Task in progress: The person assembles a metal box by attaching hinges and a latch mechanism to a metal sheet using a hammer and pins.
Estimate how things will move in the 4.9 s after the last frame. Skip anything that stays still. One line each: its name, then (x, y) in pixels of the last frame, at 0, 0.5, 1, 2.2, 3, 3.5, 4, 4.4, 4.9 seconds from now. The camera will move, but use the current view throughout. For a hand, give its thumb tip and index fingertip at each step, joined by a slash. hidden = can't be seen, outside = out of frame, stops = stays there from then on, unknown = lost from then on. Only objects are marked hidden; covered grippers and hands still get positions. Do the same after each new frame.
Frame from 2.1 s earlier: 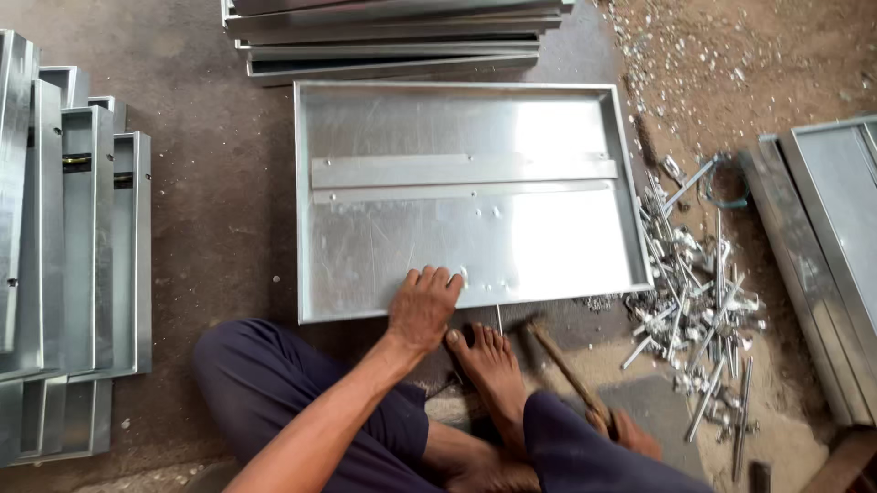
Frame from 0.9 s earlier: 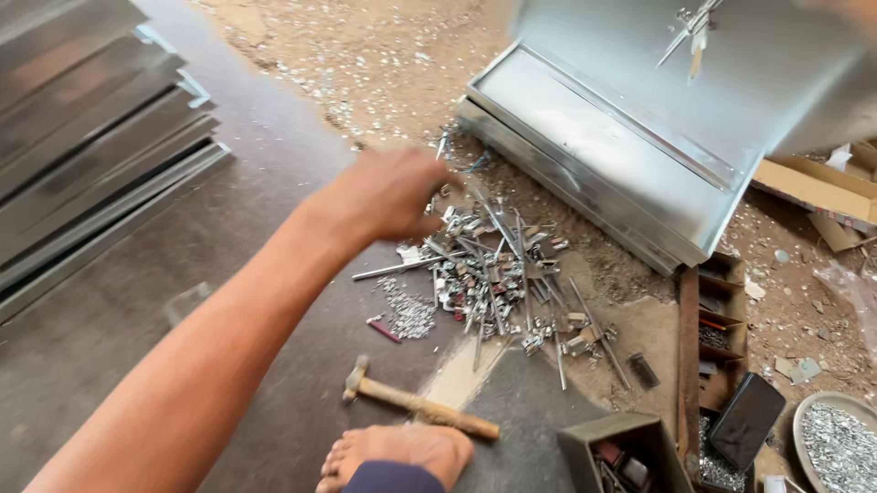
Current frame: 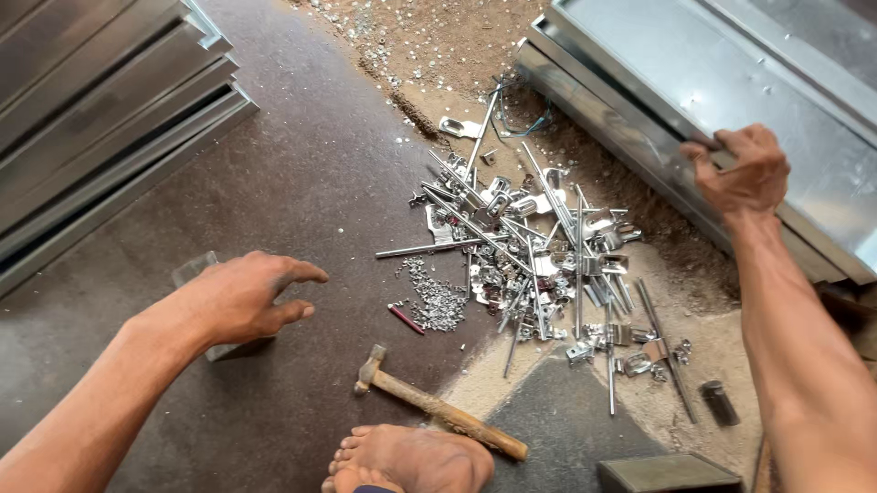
metal box lid with reinforcing strip and latch: (747, 103) (578, 156) stops
plain sheet-metal lid panel: hidden hidden outside outside outside (169, 341) (191, 326) stops
wooden-handled hammer: (438, 407) (438, 407) (438, 407) (438, 407) (438, 407) (438, 407) (438, 407) (438, 407) (427, 362)
rectangular steel anvil block: (217, 304) (217, 304) (217, 304) hidden (226, 406) hidden hidden hidden hidden
left hand: (311, 314)/(328, 275) (297, 338)/(302, 307) (223, 474)/(234, 452) (117, 396)/(126, 397) (48, 377)/(86, 363) (260, 421)/(245, 405) (357, 386)/(363, 383) (470, 315)/(475, 305) (398, 342)/(397, 334)
right hand: (692, 151)/(715, 150) (540, 113)/(537, 99) outside (156, 360)/(167, 359) (283, 402)/(226, 364) (383, 315)/(387, 307) (510, 286)/(507, 276) (489, 238)/(500, 243) (455, 367)/(458, 349)

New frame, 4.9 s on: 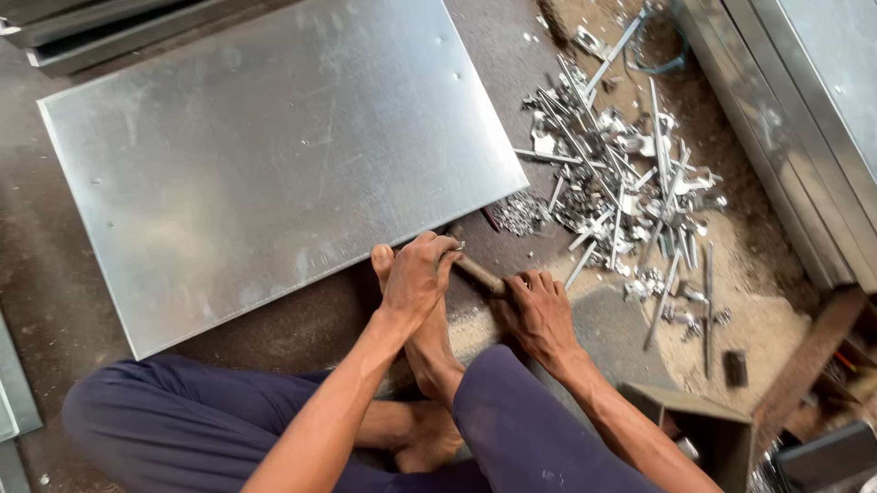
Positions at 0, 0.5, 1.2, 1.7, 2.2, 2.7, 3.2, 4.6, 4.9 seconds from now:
plain sheet-metal lid panel: (281, 162) (281, 162) (281, 162) (281, 162) (261, 169) (147, 188) stops
wooden-handled hammer: (486, 279) (521, 298) (527, 352) stops
latch bolt rod with hasp: hidden hidden hidden hidden (575, 171) (431, 192) (383, 212) (320, 239) (311, 260)
small metal latch guide brackets: hidden hidden hidden (373, 221) (314, 235) (314, 235) (313, 236) (325, 229) (317, 249)
left hand: (455, 252)/(454, 244) (457, 250)/(450, 245) (539, 228)/(536, 220) (398, 220)/(388, 206) (128, 255)/(139, 290) (270, 257)/(266, 242) (319, 251)/(314, 243) (336, 286)/(343, 274) (320, 323)/(325, 307)
right hand: (503, 293)/(511, 277) (522, 331)/(519, 322) (590, 284)/(596, 282) (603, 164)/(609, 124) (579, 171)/(611, 176) (448, 226)/(446, 236) (395, 251)/(386, 252) (359, 255)/(346, 249) (359, 271)/(346, 267)

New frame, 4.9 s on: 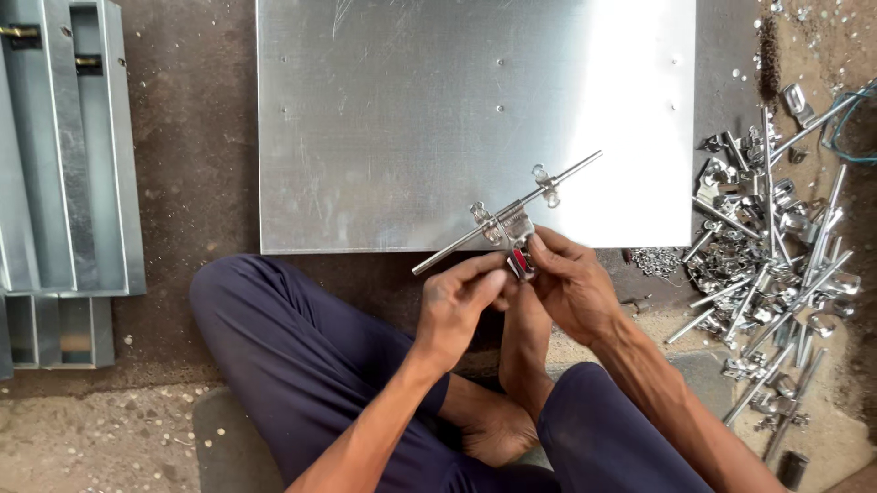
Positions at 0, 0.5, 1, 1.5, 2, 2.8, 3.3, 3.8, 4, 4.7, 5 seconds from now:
latch bolt rod with hasp: (508, 214) (486, 220) (483, 215) (483, 212) (487, 216) (481, 223) (481, 216) stops
small metal latch guide brackets: (517, 204) (487, 207) (484, 202) (483, 201) (489, 194) (481, 198) (481, 191) stops
dark red marking pen: hidden hidden hidden hidden hidden hidden (547, 239) (513, 240) (503, 239) (479, 237) (513, 146)
left hand: (505, 285)/(508, 269) (476, 251)/(475, 234) (471, 238)/(472, 229) (472, 235)/(467, 227) (497, 154)/(476, 129) (437, 179)/(417, 118) (486, 232)/(484, 128) (487, 229)/(482, 128) (487, 227)/(481, 127) (487, 224)/(482, 128) (485, 220)/(485, 128)
right hand: (542, 240)/(520, 226) (517, 242)/(507, 214) (502, 233)/(495, 204) (518, 229)/(501, 200) (516, 232)/(501, 204) (629, 275)/(643, 269) (531, 245)/(534, 233) (501, 244)/(499, 229) (497, 247)/(494, 231) (476, 246)/(469, 232) (509, 147)/(510, 142)

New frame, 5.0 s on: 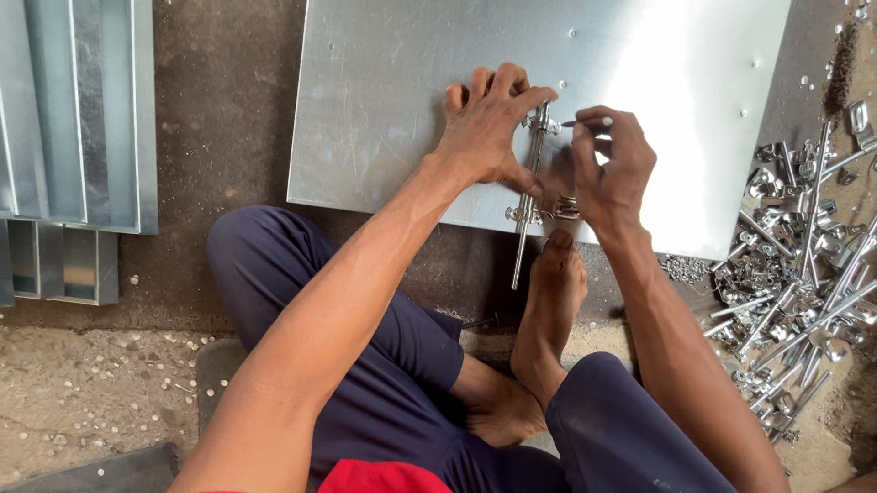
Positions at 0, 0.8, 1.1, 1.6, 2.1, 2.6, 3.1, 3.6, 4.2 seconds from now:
plain sheet-metal lid panel: (532, 112) (532, 112) (532, 112) (532, 112) (532, 112) (532, 112) (532, 112) (532, 112) (546, 87)
latch bolt rod with hasp: (529, 196) (527, 197) (528, 194) (542, 200) (532, 199) (534, 197) (535, 202) (507, 269) (467, 289)
small metal latch guide brackets: (533, 168) (529, 169) (534, 167) (549, 172) (542, 164) (543, 162) (545, 171) (481, 257) (487, 277)
small metal latch staple: hidden hidden hidden hidden (567, 209) (573, 208) (652, 285) stops
dark red marking pen: (586, 123) (548, 117) (609, 143) (622, 206) (594, 225) (609, 217) (640, 268) (628, 267) (645, 270)
left hand: (533, 201)/(554, 98) (539, 202)/(548, 92) (538, 202)/(548, 90) (552, 183)/(542, 132) (563, 227)/(563, 200) (557, 221)/(563, 203) (557, 217)/(555, 158) (483, 272)/(522, 247) (393, 175)/(413, 198)
right hand: (582, 124)/(584, 119) (548, 126)/(544, 113) (598, 145)/(595, 134) (610, 209)/(594, 214) (590, 232)/(596, 218) (594, 217)/(597, 207) (613, 273)/(618, 273) (605, 255)/(614, 248) (736, 249)/(718, 267)

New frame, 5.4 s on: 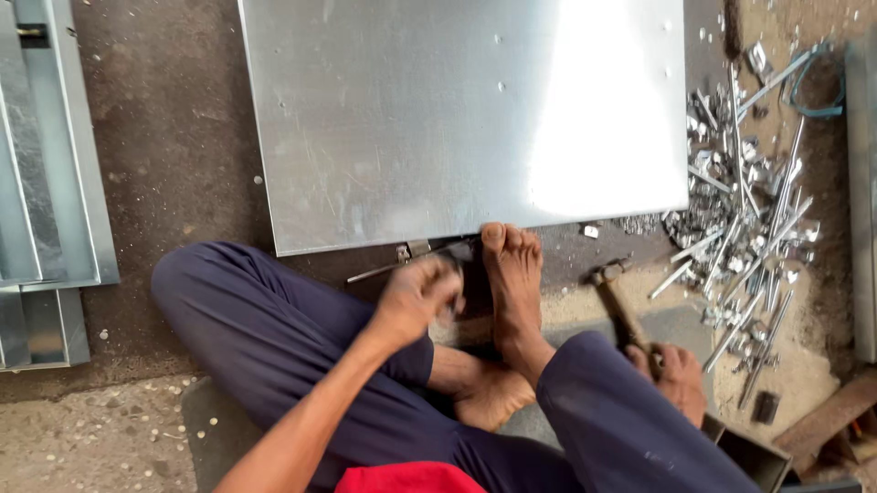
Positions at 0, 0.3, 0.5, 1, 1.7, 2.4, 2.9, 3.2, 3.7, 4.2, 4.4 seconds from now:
wooden-handled hammer: (625, 325) (646, 291) (588, 257) (608, 245) (624, 258) (672, 282) (638, 281) (573, 261) (590, 238) (641, 250) (752, 272)
round-headed steel punch: (449, 281) (496, 187) (500, 184) (490, 176) (512, 175) (512, 175) (504, 191) (507, 200) (475, 139) (550, 157) (555, 164)
left hand: (457, 279)/(458, 278) (496, 194)/(487, 190) (495, 194)/(492, 186) (494, 191)/(487, 183) (505, 194)/(506, 181) (501, 189)/(506, 186) (487, 197)/(487, 189) (491, 203)/(496, 201) (466, 150)/(468, 134) (537, 171)/(539, 156) (537, 177)/(540, 158)
right hand: (630, 352)/(655, 347) (639, 359)/(652, 327) (612, 330)/(620, 294) (633, 318)/(628, 291) (621, 330)/(621, 298) (664, 326)/(641, 313) (636, 346)/(639, 312) (604, 336)/(609, 302) (582, 297)/(585, 277) (631, 314)/(624, 295) (655, 318)/(644, 300)

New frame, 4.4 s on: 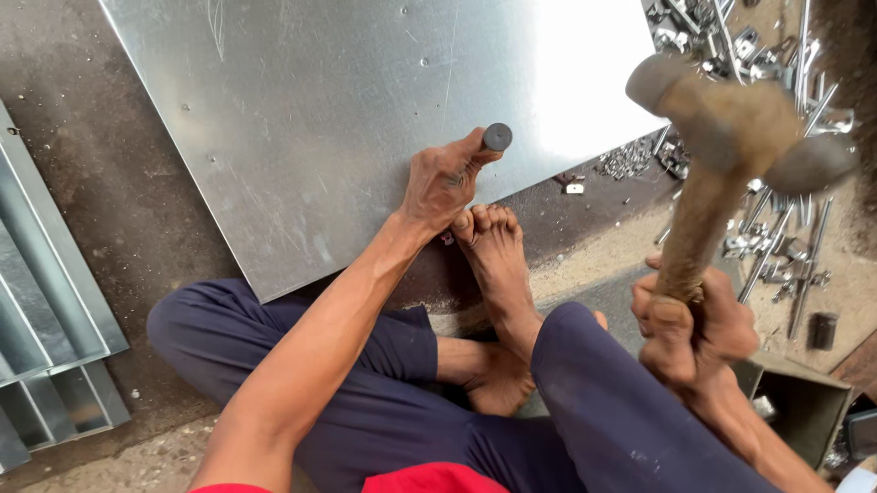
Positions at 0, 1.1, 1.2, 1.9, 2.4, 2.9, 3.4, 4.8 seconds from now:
plain sheet-metal lid panel: (391, 110) (391, 110) (391, 110) (379, 89) (306, 87) stops
wooden-handled hammer: (702, 219) (619, 237) (589, 206) (647, 20) (482, 168) (637, 84) (513, 138) (592, 274)
round-headed steel punch: (493, 141) (499, 148) (491, 147) (171, 185) (297, 128) (429, 110) (407, 100) (406, 262)
left hand: (493, 154)/(490, 135) (500, 165)/(499, 151) (497, 158)/(498, 145) (190, 191)/(196, 192) (304, 134)/(308, 120) (418, 126)/(418, 115) (396, 102)/(410, 103) (404, 283)/(398, 265)
right hand: (630, 281)/(621, 262) (623, 286)/(616, 270) (630, 281)/(625, 265) (614, 118)/(644, 118) (514, 224)/(519, 197) (591, 206)/(580, 190) (548, 215)/(548, 221) (613, 317)/(629, 294)

